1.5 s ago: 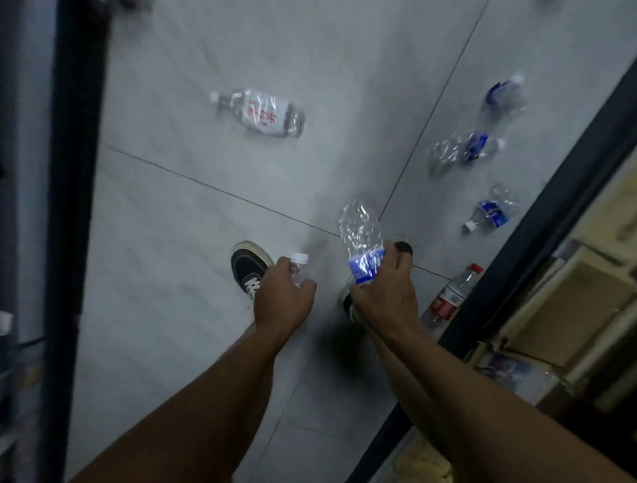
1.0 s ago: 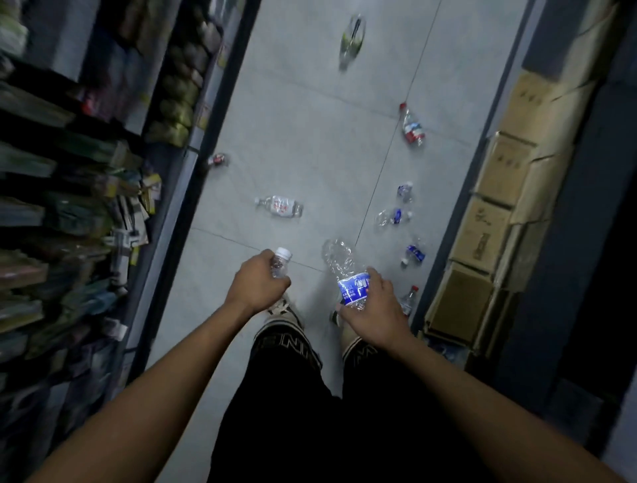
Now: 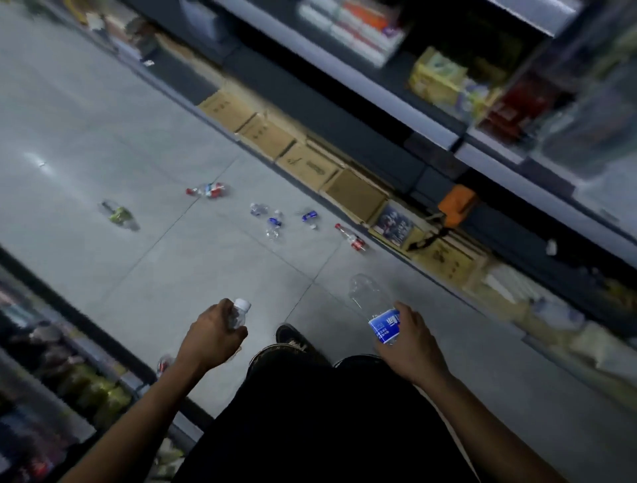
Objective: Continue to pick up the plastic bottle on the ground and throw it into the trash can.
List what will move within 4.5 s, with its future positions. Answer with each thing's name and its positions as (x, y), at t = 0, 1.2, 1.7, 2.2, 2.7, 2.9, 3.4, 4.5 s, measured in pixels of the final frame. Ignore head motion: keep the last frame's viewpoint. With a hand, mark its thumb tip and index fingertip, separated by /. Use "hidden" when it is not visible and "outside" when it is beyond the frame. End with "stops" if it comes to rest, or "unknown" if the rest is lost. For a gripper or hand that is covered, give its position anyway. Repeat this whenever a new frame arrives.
small clear bottle with white cap: (237, 315) (511, 428) outside (598, 479) outside outside outside outside
clear bottle with wide blue label: (376, 312) outside outside outside outside outside outside outside
left hand: (240, 330)/(231, 320) (503, 434)/(504, 423) outside (582, 482)/(599, 477) outside outside outside outside
right hand: (370, 343)/(395, 304) outside outside outside outside outside outside outside

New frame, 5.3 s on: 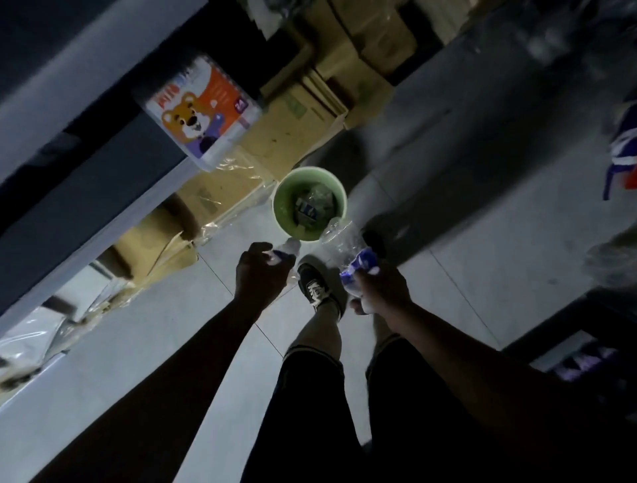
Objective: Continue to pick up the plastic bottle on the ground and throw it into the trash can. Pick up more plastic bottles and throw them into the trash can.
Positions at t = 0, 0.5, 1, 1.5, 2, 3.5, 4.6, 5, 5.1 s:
clear bottle with wide blue label: (352, 258) (319, 207) hidden hidden hidden hidden hidden hidden hidden
left hand: (293, 251)/(277, 248) (292, 218)/(286, 215) (303, 273)/(302, 270) (329, 444)/(322, 425) outside outside outside outside outside
right hand: (353, 268)/(356, 276) (329, 232)/(331, 246) (368, 261)/(378, 267) (396, 319)/(405, 304) (374, 477)/(370, 444) outside outside outside outside

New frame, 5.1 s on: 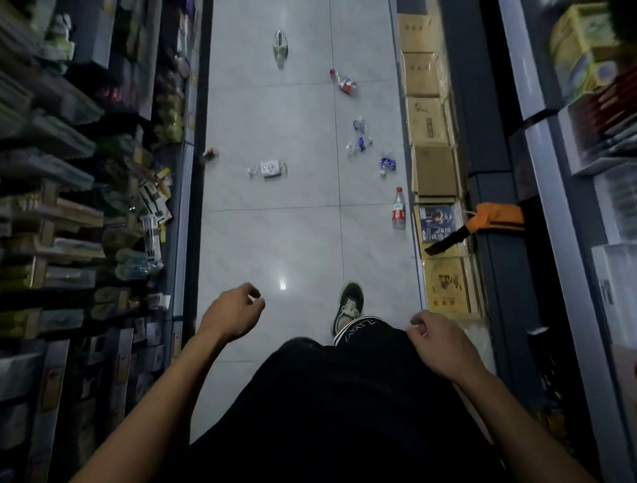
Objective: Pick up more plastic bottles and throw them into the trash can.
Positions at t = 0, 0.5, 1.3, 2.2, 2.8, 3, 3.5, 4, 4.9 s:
crushed bottle with blue label: (388, 163) (388, 163) (388, 163) (390, 159) (371, 150) (367, 113) (355, 52) (365, 88) (335, 315)
red-capped bottle with red and white label: (398, 208) (398, 208) (398, 208) (399, 206) (385, 168) (390, 134) (414, 86) (394, 179) (220, 350)
left hand: (261, 297)/(259, 296) (241, 229)/(240, 234) (315, 78)/(312, 87) (391, 170)/(389, 155) (375, 160)/(370, 144) (380, 120)/(363, 110) (367, 52)/(348, 52) (373, 88)/(366, 87) (323, 322)/(344, 316)
right hand: (411, 325)/(411, 323) (375, 154)/(379, 160) (403, 116)/(403, 124) (389, 214)/(406, 206) (380, 176)/(393, 170) (385, 144)/(400, 140) (404, 104)/(428, 94) (367, 179)/(392, 195) (217, 318)/(204, 345)

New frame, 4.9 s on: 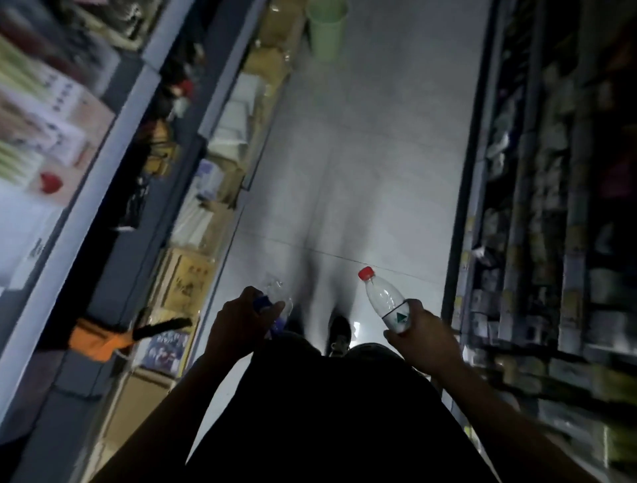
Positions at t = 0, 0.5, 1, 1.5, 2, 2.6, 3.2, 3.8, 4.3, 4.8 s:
crushed bottle with blue label: (272, 303) (300, 266) (282, 237) (316, 107) (360, 23) outside outside outside outside (323, 22)
red-capped bottle with red and white label: (387, 302) (413, 312) (405, 212) (427, 102) (474, 20) outside outside outside outside outside
left hand: (283, 301)/(265, 299) (312, 259)/(294, 252) (297, 227)/(280, 229) (331, 79)/(315, 82) outside outside outside outside outside outside/(314, 0)
right hand: (385, 334)/(403, 311) (402, 339)/(429, 321) (402, 231)/(419, 217) (421, 121)/(442, 110) (466, 30)/(483, 27) outside outside outside outside outside

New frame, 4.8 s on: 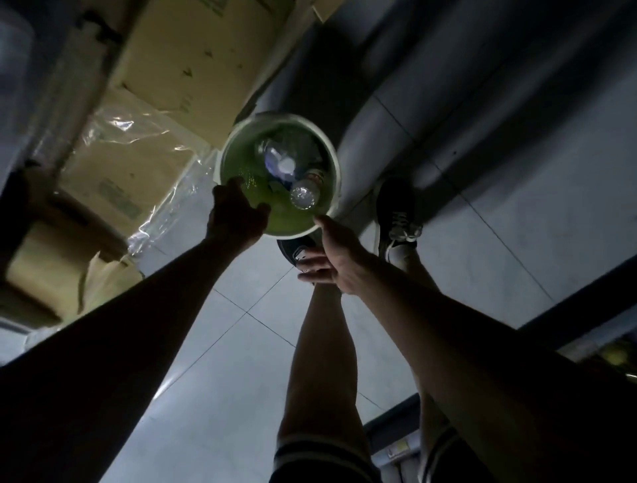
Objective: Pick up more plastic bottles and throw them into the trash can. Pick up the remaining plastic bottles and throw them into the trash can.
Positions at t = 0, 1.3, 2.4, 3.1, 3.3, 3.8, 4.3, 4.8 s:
left hand: (267, 208)/(243, 183) outside outside outside outside outside outside outside
right hand: (313, 225)/(314, 244) outside outside outside outside outside outside outside

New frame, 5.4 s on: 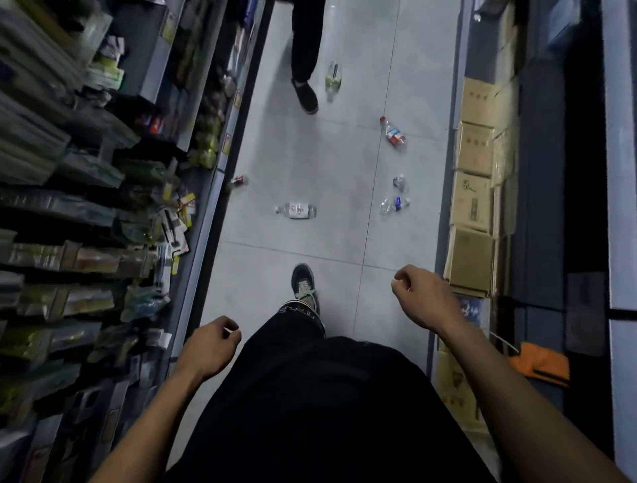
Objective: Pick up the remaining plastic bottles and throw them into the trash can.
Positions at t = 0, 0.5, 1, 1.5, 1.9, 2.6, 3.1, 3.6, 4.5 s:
small crumpled bottle with white cap: (399, 182) (399, 182) (399, 182) (399, 182) (406, 185) (408, 142) (456, 76) (467, 102) (459, 312)
twisted bottle with blue label and white cap: (395, 204) (395, 204) (395, 204) (395, 204) (397, 203) (429, 164) (505, 123) (506, 186) (331, 335)
left hand: (239, 326)/(240, 327) (298, 169)/(295, 172) (401, 134)/(394, 140) (406, 173)/(405, 171) (398, 194)/(405, 185) (407, 145)/(405, 146) (457, 80)/(449, 82) (458, 98)/(462, 105) (455, 294)/(456, 308)
right hand: (396, 278)/(396, 279) (439, 228)/(438, 233) (464, 165)/(460, 173) (405, 192)/(408, 196) (383, 202)/(401, 210) (426, 174)/(431, 176) (499, 137)/(508, 141) (486, 192)/(492, 206) (324, 308)/(312, 321)

